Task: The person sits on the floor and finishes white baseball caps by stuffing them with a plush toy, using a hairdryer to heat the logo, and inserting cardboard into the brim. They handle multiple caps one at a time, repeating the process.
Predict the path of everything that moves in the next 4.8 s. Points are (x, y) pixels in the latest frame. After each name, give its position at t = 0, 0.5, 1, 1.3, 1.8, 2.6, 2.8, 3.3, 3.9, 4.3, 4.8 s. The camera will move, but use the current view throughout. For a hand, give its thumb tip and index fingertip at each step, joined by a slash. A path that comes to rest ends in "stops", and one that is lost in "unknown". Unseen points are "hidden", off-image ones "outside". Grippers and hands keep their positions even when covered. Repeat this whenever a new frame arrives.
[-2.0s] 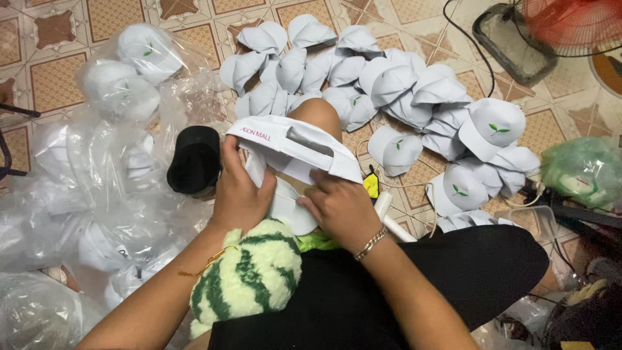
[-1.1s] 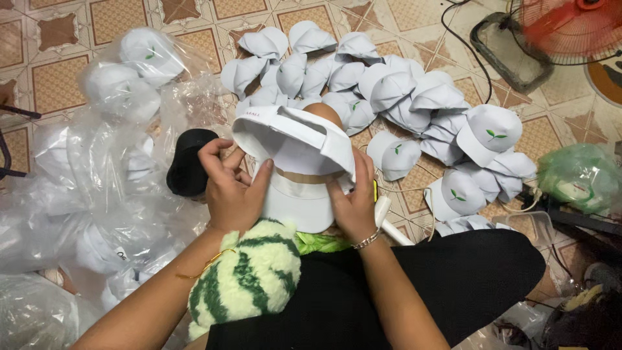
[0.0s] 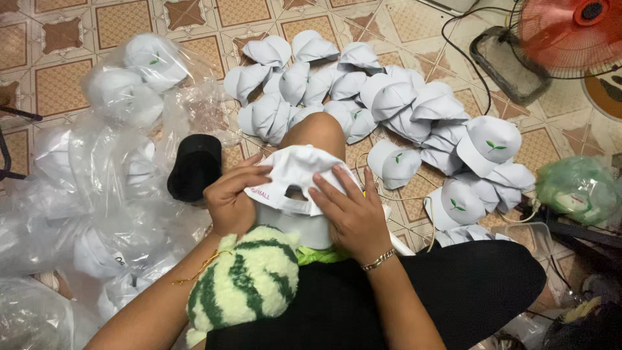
white cap with green sprout logo: (303, 190) (310, 193) (334, 181) (356, 199) (343, 262) (362, 228) (358, 236) (369, 265) (473, 249) (448, 189) (380, 153)
left hand: (252, 178)/(266, 171) (283, 186)/(281, 173) (339, 230)/(347, 187) (311, 213)/(333, 223) (302, 206)/(337, 205) (320, 181)/(351, 193) (314, 176)/(356, 193) (353, 198)/(381, 222) (376, 217)/(398, 223) (365, 249)/(382, 236) (255, 82)/(255, 81)
right hand: (329, 204)/(312, 188) (334, 202)/(361, 179) (356, 221)/(379, 201) (316, 263)/(334, 229) (419, 217)/(387, 195) (438, 241)/(393, 202) (426, 228)/(385, 199) (465, 238)/(409, 232) (550, 260)/(517, 234) (494, 193)/(471, 183) (411, 150)/(395, 149)

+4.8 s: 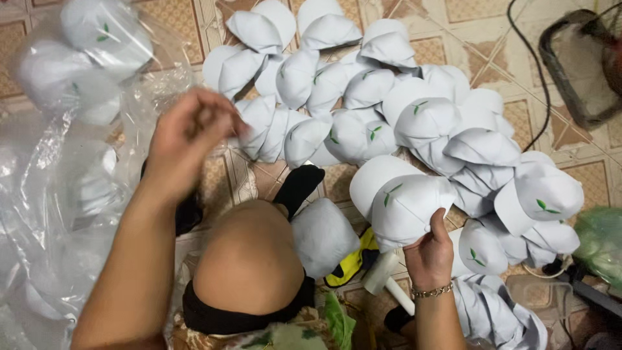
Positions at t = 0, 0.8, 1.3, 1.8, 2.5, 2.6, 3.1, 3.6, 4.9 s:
white cap with green sprout logo: (400, 199) (365, 179) (336, 161) (342, 140) (351, 140) (355, 148) (354, 155) (301, 141) (283, 145)
white cap with green sprout logo: (309, 141) (316, 130) (313, 127) (319, 127) (328, 128) (337, 139) (334, 151) (289, 140) (273, 141)
small stack of white caps: (262, 128) (262, 128) (262, 128) (262, 128) (262, 128) (262, 128) (256, 114) (268, 131) (251, 136)
left hand: (231, 124)/(231, 117) (314, 156)/(323, 126) (298, 151)/(301, 117) (318, 157)/(319, 121) (325, 165)/(325, 132) (302, 142)/(297, 123) (278, 143)/(263, 106) (271, 156)/(254, 123) (258, 143)/(239, 124)
right hand: (443, 210)/(420, 194) (391, 178)/(379, 174) (353, 148)/(339, 149) (346, 140)/(331, 136) (343, 144)/(344, 136) (356, 149)/(357, 141) (337, 162)/(346, 155) (284, 142)/(293, 138) (285, 151)/(291, 147)

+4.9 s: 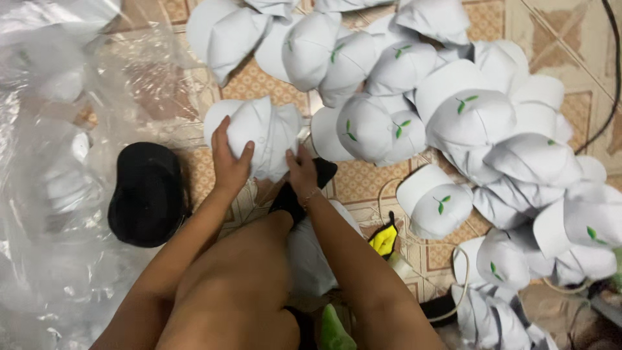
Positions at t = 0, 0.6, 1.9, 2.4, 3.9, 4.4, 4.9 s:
small stack of white caps: (243, 134) (243, 117) stops
lime green cloth: (335, 329) (335, 329) outside outside outside stops
left hand: (252, 144)/(228, 118) (332, 261)/(352, 216) outside outside outside/(491, 343) (463, 335)/(432, 297) (448, 338)/(423, 299)
right hand: (287, 151)/(294, 142) (443, 236)/(443, 232) outside (362, 232)/(369, 221) outside outside outside

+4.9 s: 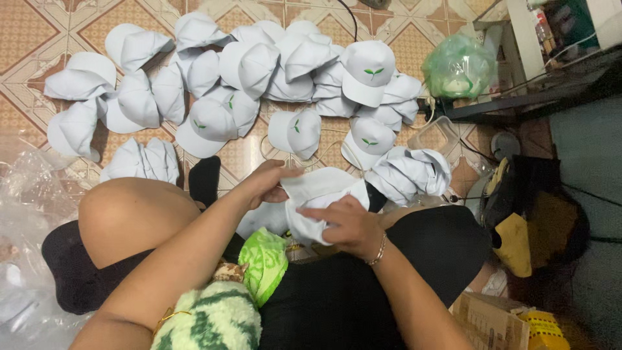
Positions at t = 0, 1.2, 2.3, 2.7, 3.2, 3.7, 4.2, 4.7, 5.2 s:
white baseball cap: (324, 202) (209, 69) (256, 301) (268, 284) (280, 295) (270, 287) outside (197, 306) (255, 298)
watermelon plush toy: (209, 318) (220, 327) (315, 253) (352, 307) (311, 240) (309, 221) (93, 157) (259, 204) (296, 209)
brown giraffe-print cloth: (228, 273) (228, 273) (228, 273) (228, 273) (228, 273) (228, 273) (232, 247) (433, 274) (321, 247)
left hand: (298, 171)/(291, 172) (157, 94)/(117, 49) (238, 309)/(241, 284) (240, 308)/(243, 282) (243, 316)/(243, 286) (230, 307)/(241, 286) outside outside/(149, 320) (228, 313)/(239, 285)
right hand: (323, 235)/(337, 235) outside/(221, 293) (304, 336)/(354, 260) outside/(353, 278) (282, 302)/(280, 271) (257, 296)/(249, 278) (230, 285)/(237, 258) outside/(464, 297) (264, 316)/(272, 294)

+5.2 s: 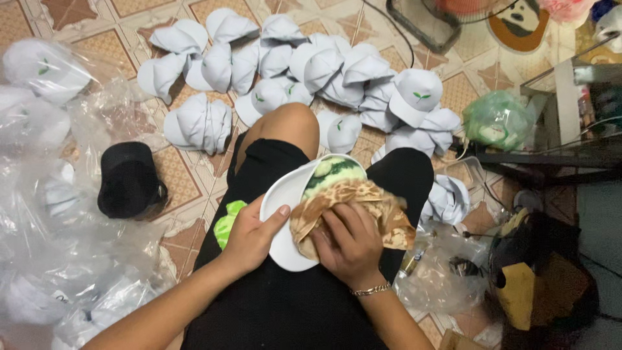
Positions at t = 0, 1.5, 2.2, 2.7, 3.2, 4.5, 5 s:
white baseball cap: (306, 209) (315, 213) (314, 216) (318, 216) (312, 172) (301, 222) (300, 233)
watermelon plush toy: (336, 180) (348, 195) (343, 194) (345, 199) (349, 145) hidden hidden
brown giraffe-print cloth: (350, 214) (327, 207) (313, 211) (314, 211) (316, 175) (304, 221) (299, 227)
lime green cloth: (229, 224) (229, 224) (229, 224) (229, 224) (229, 224) (319, 191) (327, 210)
left hand: (287, 208)/(294, 199) (288, 209)/(292, 202) (291, 216)/(292, 202) (293, 247)/(298, 217) (275, 199)/(277, 181) (276, 231)/(281, 207) (280, 214)/(288, 200)
right hand: (309, 224)/(322, 207) (307, 239)/(306, 213) (322, 238)/(326, 223) (313, 241)/(308, 230) (356, 231)/(357, 222) (313, 215)/(326, 180) (339, 235)/(344, 221)

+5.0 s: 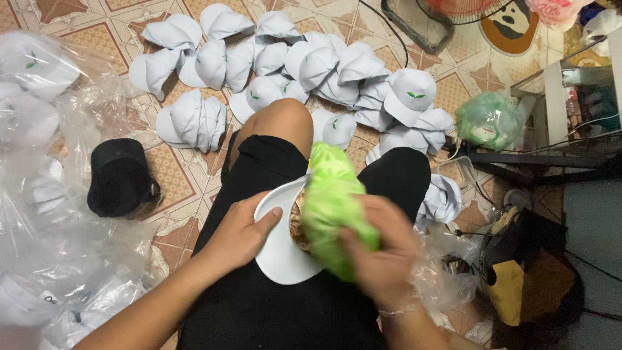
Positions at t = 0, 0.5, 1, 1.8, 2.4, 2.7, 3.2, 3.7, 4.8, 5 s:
white baseball cap: (299, 229) (305, 230) (310, 227) (307, 224) (317, 229) (318, 225) (313, 219) (311, 220) (299, 243) (305, 244)
watermelon plush toy: hidden (361, 206) (350, 199) (348, 199) (357, 207) (355, 209) (352, 204) (356, 210) (332, 230) (336, 227)
lime green cloth: (335, 209) (318, 228) (310, 222) (317, 198) (335, 215) (333, 211) (332, 198) (332, 199) (315, 239) (320, 243)
left hand: (280, 210)/(287, 196) (282, 211)/(287, 206) (277, 222)/(289, 196) (271, 239)/(285, 202) (297, 244)/(288, 226) (295, 254)/(293, 225) (289, 254)/(291, 221) (284, 253)/(287, 243) (292, 214)/(290, 209) (296, 229)/(297, 221)
right hand: (340, 232)/(345, 218) (298, 227)/(312, 186) (300, 212)/(298, 204) (295, 226)/(285, 221) (348, 256)/(349, 241) (319, 256)/(316, 248) (303, 240)/(308, 237) (303, 246)/(303, 249) (312, 199)/(317, 193) (321, 197)/(337, 153)

